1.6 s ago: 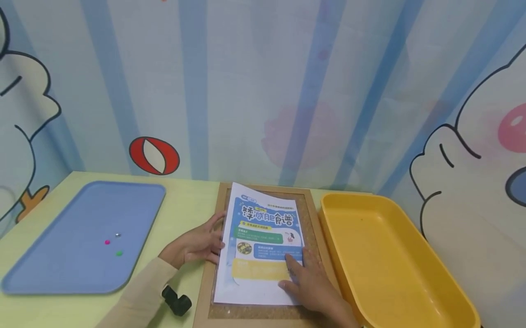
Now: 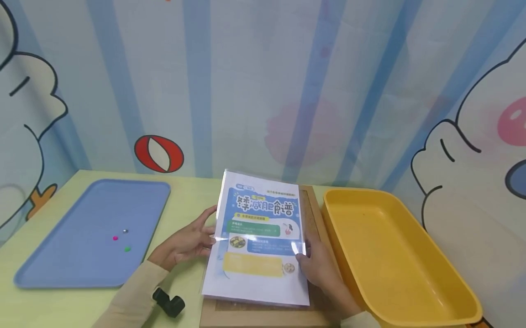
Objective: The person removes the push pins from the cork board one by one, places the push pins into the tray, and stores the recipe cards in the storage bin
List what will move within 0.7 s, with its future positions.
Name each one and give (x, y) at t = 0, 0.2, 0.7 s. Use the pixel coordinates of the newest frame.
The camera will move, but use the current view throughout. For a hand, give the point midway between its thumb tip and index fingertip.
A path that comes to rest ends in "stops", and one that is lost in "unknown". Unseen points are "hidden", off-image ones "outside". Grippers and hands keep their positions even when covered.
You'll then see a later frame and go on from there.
stack of printed recipe cards: (259, 236) (262, 235) (292, 222)
left hand: (221, 218) (223, 216) (247, 205)
right hand: (296, 235) (301, 230) (328, 222)

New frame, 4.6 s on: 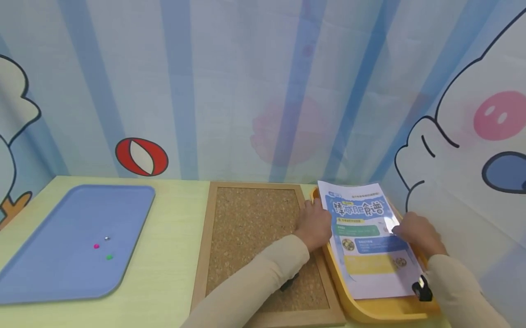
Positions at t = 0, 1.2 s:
left hand: (319, 220) (321, 210)

